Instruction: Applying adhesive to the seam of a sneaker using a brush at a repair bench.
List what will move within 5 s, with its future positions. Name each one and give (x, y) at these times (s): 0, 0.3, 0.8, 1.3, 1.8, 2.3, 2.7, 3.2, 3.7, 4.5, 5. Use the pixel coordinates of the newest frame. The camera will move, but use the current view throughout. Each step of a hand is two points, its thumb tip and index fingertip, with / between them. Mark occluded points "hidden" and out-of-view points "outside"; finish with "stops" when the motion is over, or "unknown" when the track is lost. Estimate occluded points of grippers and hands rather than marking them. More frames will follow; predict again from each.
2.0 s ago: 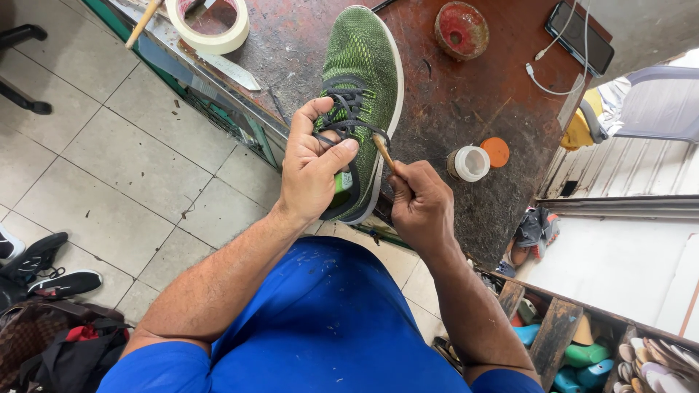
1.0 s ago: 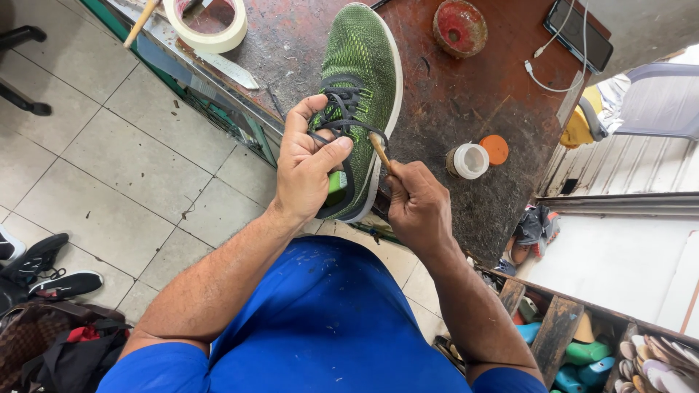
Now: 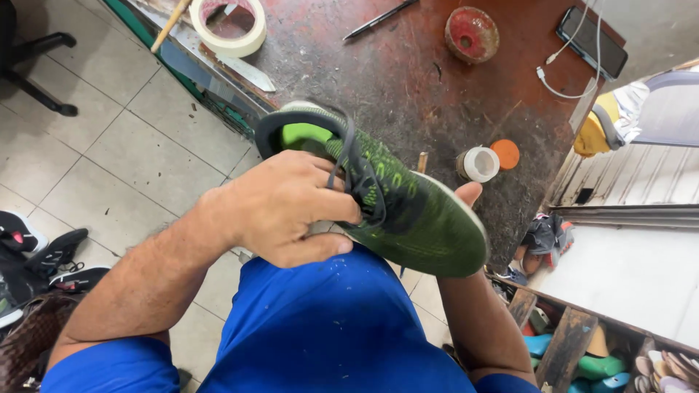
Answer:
green knit sneaker: (382, 194) (359, 191) (345, 205) (334, 239) (309, 227) (366, 156) (381, 142) (384, 138) (378, 136) stops
wooden-handled glue brush: (422, 166) (404, 186) (391, 227) (376, 238) (422, 255) (541, 265) (582, 208) (545, 174) (567, 188) (483, 155) (491, 155)
left hand: (352, 246)/(347, 224) (342, 249)/(331, 223) (324, 209)/(297, 162) (321, 232)/(323, 185) (320, 178)/(320, 152) (393, 103)/(384, 101) (391, 100)/(402, 90) (390, 108)/(395, 97) (385, 110)/(398, 92) (384, 112)/(396, 94) (383, 116)/(395, 96)
right hand: (455, 202)/(409, 190) (418, 236)/(383, 185) (361, 277)/(370, 210) (371, 294)/(350, 230) (393, 240)/(408, 223) (571, 262)/(520, 242) (551, 192)/(568, 195) (518, 166)/(525, 162) (545, 178)/(565, 182) (457, 144)/(473, 153) (464, 141)/(479, 149)

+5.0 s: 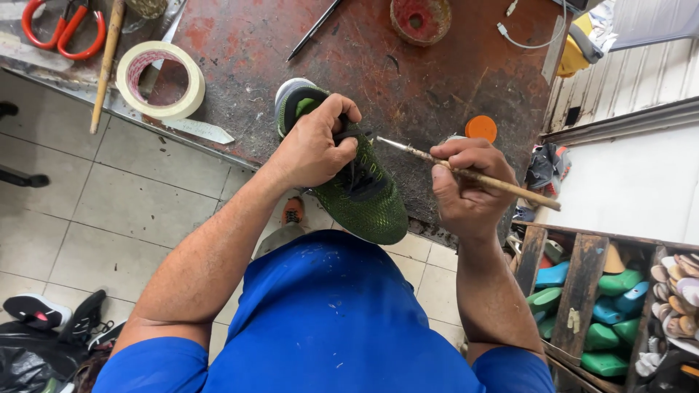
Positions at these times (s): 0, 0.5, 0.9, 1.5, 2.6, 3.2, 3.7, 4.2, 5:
green knit sneaker: (352, 169) (352, 169) (351, 168) (351, 168) (352, 168) (335, 173) (307, 185) (302, 186) (307, 150)
wooden-handled glue brush: (467, 172) (450, 171) (445, 183) (445, 177) (443, 183) (396, 160) (331, 169) (322, 172) (379, 168)
left hand: (349, 143)/(355, 119) (349, 143)/(356, 120) (349, 143)/(355, 121) (350, 144)/(356, 121) (351, 144)/(357, 119) (314, 155)/(317, 133) (278, 170)/(276, 148) (273, 180)/(276, 144) (298, 182)/(289, 166)
right hand: (436, 161)/(454, 169) (416, 156)/(432, 163) (412, 164)/(424, 172) (417, 155)/(428, 164) (411, 163)/(426, 173) (408, 166)/(399, 155) (342, 166)/(339, 174) (334, 170)/(344, 170) (397, 195)/(385, 171)

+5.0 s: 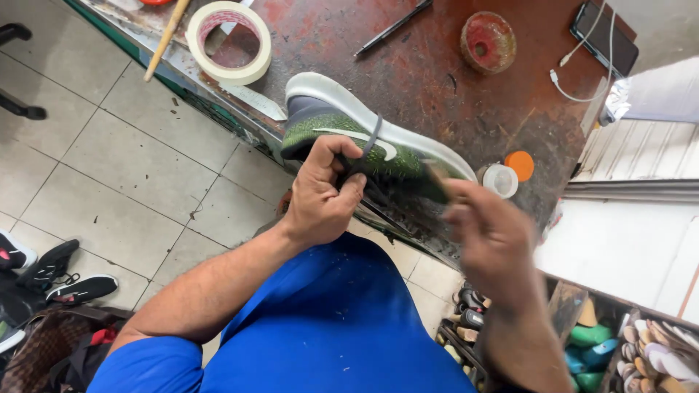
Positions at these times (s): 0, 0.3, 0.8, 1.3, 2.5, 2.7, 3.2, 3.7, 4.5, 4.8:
green knit sneaker: (377, 147) (381, 153) (372, 154) (371, 155) (371, 164) (372, 163) (369, 164) (370, 163) (372, 162) (375, 160)
wooden-handled glue brush: (442, 180) (411, 182) (390, 184) (387, 189) (398, 200) (382, 200) (371, 190) (368, 190) (371, 187) (374, 185)
left hand: (358, 176)/(357, 159) (358, 182)/(355, 154) (357, 187)/(352, 148) (354, 193)/(348, 145) (342, 203)/(334, 144) (340, 208)/(332, 146) (333, 210)/(332, 141) (331, 206)/(330, 135) (325, 210)/(328, 126) (328, 216)/(330, 124)
right hand: (455, 210)/(448, 184) (422, 196)/(416, 174) (410, 205)/(399, 186) (409, 200)/(396, 197) (393, 225)/(404, 194) (388, 216)/(383, 187) (382, 212)/(373, 197) stops

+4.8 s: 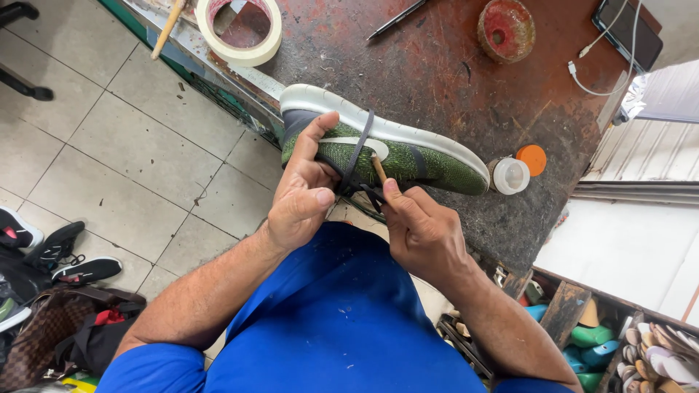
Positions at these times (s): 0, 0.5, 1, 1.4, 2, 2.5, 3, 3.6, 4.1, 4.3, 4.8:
green knit sneaker: (384, 145) (385, 144) (383, 142) (384, 143) (382, 141) (384, 140) (413, 114) (407, 93) (408, 92) (406, 90) (403, 83)
wooden-handled glue brush: (381, 172) (379, 171) (393, 183) (467, 203) (365, 207) (374, 201) (498, 197) (434, 181) (436, 177) (436, 178) (442, 180)
left hand: (334, 201)/(339, 107) (327, 191)/(338, 92) (334, 186)/(336, 105) (343, 178)/(342, 102) (330, 176)/(336, 101) (324, 164)/(335, 99) (378, 111)/(414, 49) (382, 95)/(364, 61) (391, 146)/(378, 74) (399, 164)/(384, 71) (378, 98)/(374, 65)
right hand: (386, 204)/(377, 180) (395, 200)/(379, 180) (401, 204)/(398, 178) (427, 201)/(428, 184) (387, 206)/(383, 195) (390, 213)/(383, 199) (470, 200)/(456, 194) (403, 171)/(425, 136) (409, 171)/(429, 134) (409, 169)/(427, 137) (408, 193)/(424, 144)

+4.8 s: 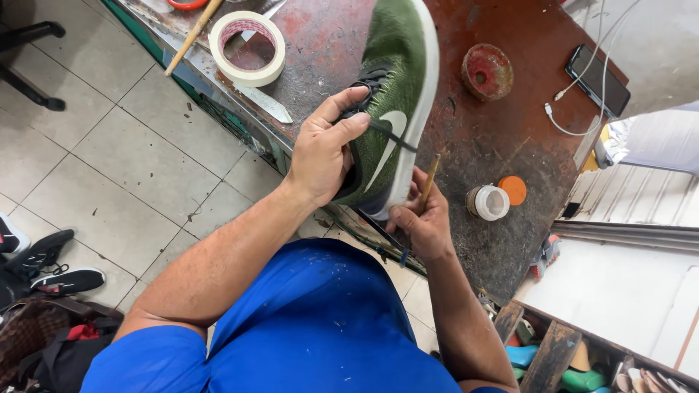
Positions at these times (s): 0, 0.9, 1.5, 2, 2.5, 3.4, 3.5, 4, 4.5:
green knit sneaker: (388, 109) (415, 118) (404, 131) (449, 114) (444, 88) (466, 122) (433, 97) (371, 17) (362, 42)
wooden-handled glue brush: (423, 200) (473, 156) (485, 165) (549, 150) (589, 86) (594, 191) (567, 202) (461, 199) (443, 136)
left hand: (364, 120)/(362, 92) (398, 167)/(404, 127) (381, 142)/(384, 107) (410, 37)/outside (433, 97)/outside (495, 111)/(505, 70) (453, 120)/(474, 82) (358, 98)/(382, 41) (331, 81)/(325, 50)
right hand: (390, 210)/(407, 166) (413, 160)/(421, 165) (422, 151)/(436, 152) (449, 172)/(504, 102) (521, 83)/(530, 41) (454, 220)/(519, 113) (481, 199)/(517, 140) (426, 219)/(456, 192) (440, 183)/(449, 172)

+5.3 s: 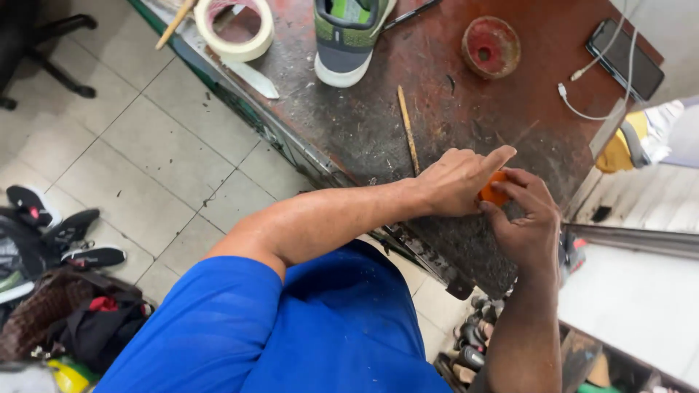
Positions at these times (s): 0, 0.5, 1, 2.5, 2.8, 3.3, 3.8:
green knit sneaker: (349, 31) (349, 31) (349, 31) (93, 335) (38, 344) (44, 362) (96, 365)
left hand: (475, 209)/(510, 151) (477, 198)/(497, 154) (435, 125)/(449, 44) outside outside outside outside
right hand: (478, 197)/(494, 181) (479, 196)/(495, 189) (484, 202)/(512, 192) outside outside outside outside/(12, 325)

